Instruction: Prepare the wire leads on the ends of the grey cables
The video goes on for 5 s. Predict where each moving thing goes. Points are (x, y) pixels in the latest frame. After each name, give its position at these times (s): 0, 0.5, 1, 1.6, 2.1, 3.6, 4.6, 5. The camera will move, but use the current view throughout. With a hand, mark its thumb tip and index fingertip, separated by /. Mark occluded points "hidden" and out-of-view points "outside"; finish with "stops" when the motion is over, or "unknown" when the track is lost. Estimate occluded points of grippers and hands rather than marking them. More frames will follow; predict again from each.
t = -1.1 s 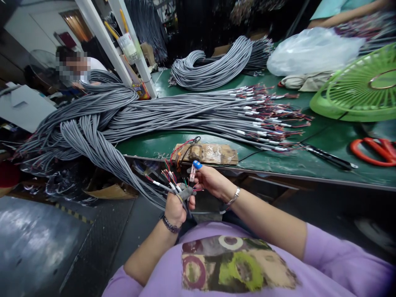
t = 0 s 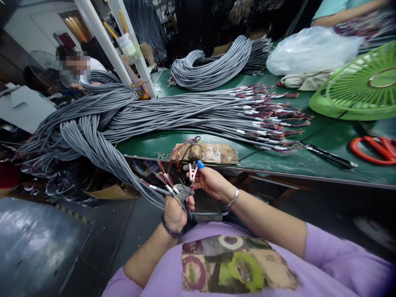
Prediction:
left hand: (186, 186)/(186, 194) (190, 184)/(188, 189) (192, 191)/(191, 198) (194, 194)/(196, 202) (195, 195)/(197, 202) (191, 184)/(191, 192) stops
right hand: (194, 162)/(189, 171) (194, 159)/(188, 169) (195, 182)/(194, 186) (196, 188)/(195, 188) (190, 191)/(193, 193) (196, 162)/(191, 172) stops

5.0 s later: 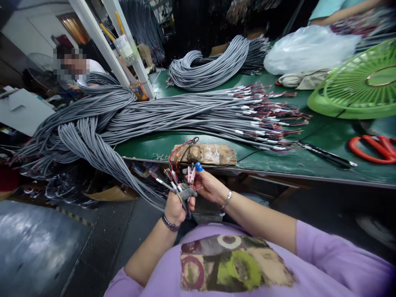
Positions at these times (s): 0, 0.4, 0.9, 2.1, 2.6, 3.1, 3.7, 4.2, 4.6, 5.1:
left hand: (190, 186)/(191, 193) (188, 192)/(190, 199) (198, 201)/(198, 211) (190, 189)/(192, 194) (194, 189)/(195, 194) (195, 190)/(196, 195) (188, 192)/(190, 199) (186, 190)/(188, 199) (186, 189)/(189, 196) (190, 186)/(192, 193)
right hand: (195, 162)/(189, 174) (199, 178)/(194, 186) (192, 198)/(196, 199) (194, 167)/(192, 179) (192, 163)/(190, 173) (192, 163)/(190, 173) (194, 168)/(188, 178) (189, 189)/(195, 191) (196, 165)/(191, 175) (192, 161)/(189, 171)

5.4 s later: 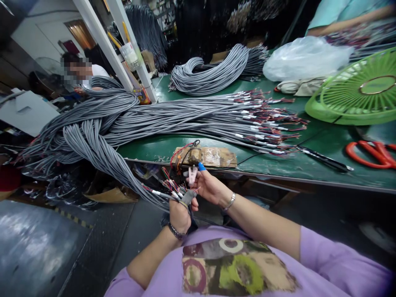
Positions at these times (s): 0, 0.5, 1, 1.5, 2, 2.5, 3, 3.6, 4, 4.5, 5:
left hand: (190, 190)/(193, 197) (198, 198)/(201, 208) (190, 192)/(194, 200) (193, 188)/(196, 195) (190, 192)/(193, 201) (191, 195)/(194, 206) (188, 192)/(191, 198) (192, 188)/(194, 195) (190, 191)/(192, 198) (186, 187)/(189, 193) (188, 185)/(191, 192)
right hand: (198, 163)/(189, 175) (191, 195)/(195, 195) (196, 168)/(193, 179) (195, 164)/(191, 175) (199, 176)/(195, 184) (193, 193)/(197, 196) (197, 168)/(192, 178) (196, 164)/(190, 173) (198, 163)/(190, 174) (192, 169)/(191, 176) (195, 164)/(190, 174)

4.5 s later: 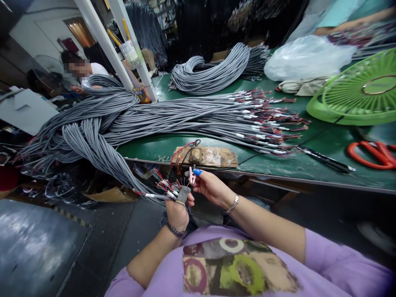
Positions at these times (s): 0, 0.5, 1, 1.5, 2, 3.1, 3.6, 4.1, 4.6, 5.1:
left hand: (187, 187)/(189, 193) (188, 185)/(191, 192) (190, 188)/(192, 194) (188, 192)/(191, 198) (191, 194)/(195, 197) (198, 202)/(199, 214) (192, 196)/(192, 202) (190, 198)/(190, 205) stops
right hand: (193, 169)/(191, 176) (195, 164)/(190, 174) (195, 163)/(191, 172) (204, 168)/(200, 178) (197, 188)/(198, 190) (195, 201)/(199, 198) (193, 200)/(200, 201) (191, 198)/(193, 197) (192, 199)/(197, 200) (190, 199)/(193, 200)

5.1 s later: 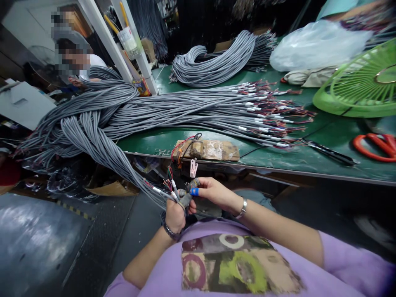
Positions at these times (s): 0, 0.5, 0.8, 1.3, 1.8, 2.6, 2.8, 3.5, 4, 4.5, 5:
left hand: (191, 192)/(191, 200) (187, 189)/(188, 196) (195, 193)/(195, 202) (189, 189)/(190, 198) (193, 192)/(192, 199) (192, 191)/(193, 199) (193, 192)/(194, 201) (192, 183)/(191, 189) (195, 182)/(192, 187) (195, 184)/(193, 190) (194, 187)/(193, 194)
right hand: (191, 192)/(194, 193) (191, 192)/(196, 192) (192, 187)/(198, 191) (193, 186)/(197, 189) (189, 188)/(195, 191) (189, 186)/(194, 190) (195, 180)/(199, 183) (199, 161)/(195, 174) (196, 157)/(190, 167) stops

